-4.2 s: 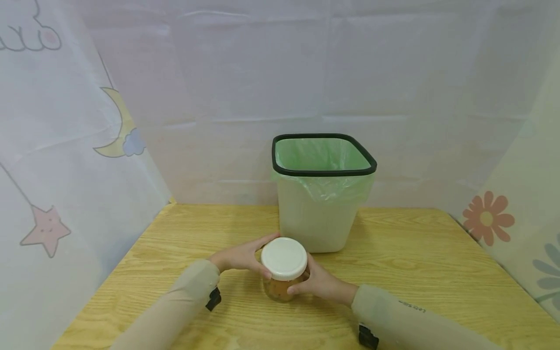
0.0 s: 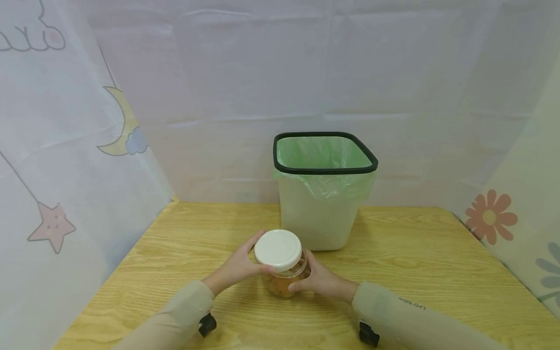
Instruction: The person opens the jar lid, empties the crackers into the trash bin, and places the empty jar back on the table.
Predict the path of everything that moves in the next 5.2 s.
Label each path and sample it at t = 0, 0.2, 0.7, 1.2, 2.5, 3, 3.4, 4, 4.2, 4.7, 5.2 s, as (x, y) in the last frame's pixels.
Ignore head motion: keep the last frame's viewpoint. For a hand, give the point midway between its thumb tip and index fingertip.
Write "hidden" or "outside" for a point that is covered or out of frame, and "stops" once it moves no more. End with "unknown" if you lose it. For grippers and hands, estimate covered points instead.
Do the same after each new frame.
white round jar lid: (278, 250) (275, 249) (268, 248) (261, 247) (245, 249) (240, 249) (236, 250) (233, 254) (232, 255) (232, 259) (232, 263)

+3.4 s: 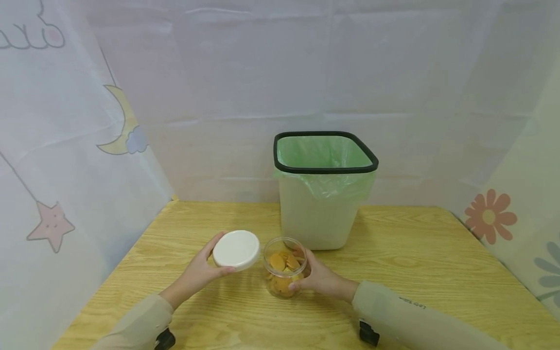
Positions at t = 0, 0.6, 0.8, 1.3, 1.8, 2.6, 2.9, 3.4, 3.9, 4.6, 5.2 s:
white round jar lid: (236, 250) (233, 253) (232, 254) (232, 259) (232, 263) (235, 271) (235, 274) (237, 278) (236, 279) (234, 284) (233, 286)
left hand: (234, 251) (230, 255) (229, 255) (230, 260) (231, 264) (234, 271) (235, 274) (237, 278) (236, 279) (233, 285) (231, 289)

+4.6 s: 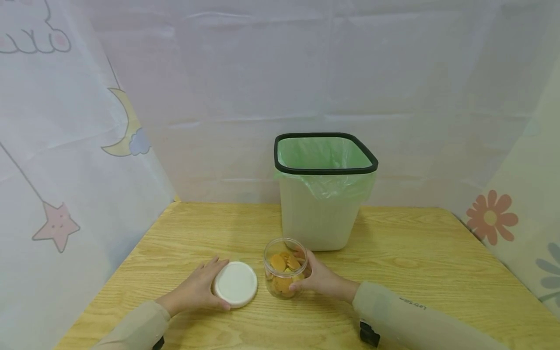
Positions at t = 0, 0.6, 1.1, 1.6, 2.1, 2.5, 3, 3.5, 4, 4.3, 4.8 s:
clear jar of crackers: (285, 268) (285, 268) (285, 268) (285, 268) (285, 268) (286, 269) (284, 268) (286, 267) (294, 266) (297, 266) (302, 264)

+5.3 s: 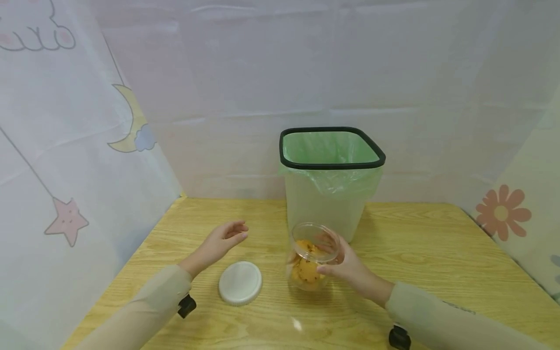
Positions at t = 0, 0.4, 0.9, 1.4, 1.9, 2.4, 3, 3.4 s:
clear jar of crackers: (312, 257) (316, 257) (319, 256) (324, 254) (334, 251) (338, 247) (347, 242) (352, 240)
left hand: (252, 229) (255, 217) (258, 210) (259, 205) (261, 200) (266, 192) (270, 179) (272, 170)
right hand: (325, 245) (327, 245) (333, 244) (337, 243) (346, 241) (352, 238) (361, 233) (368, 231)

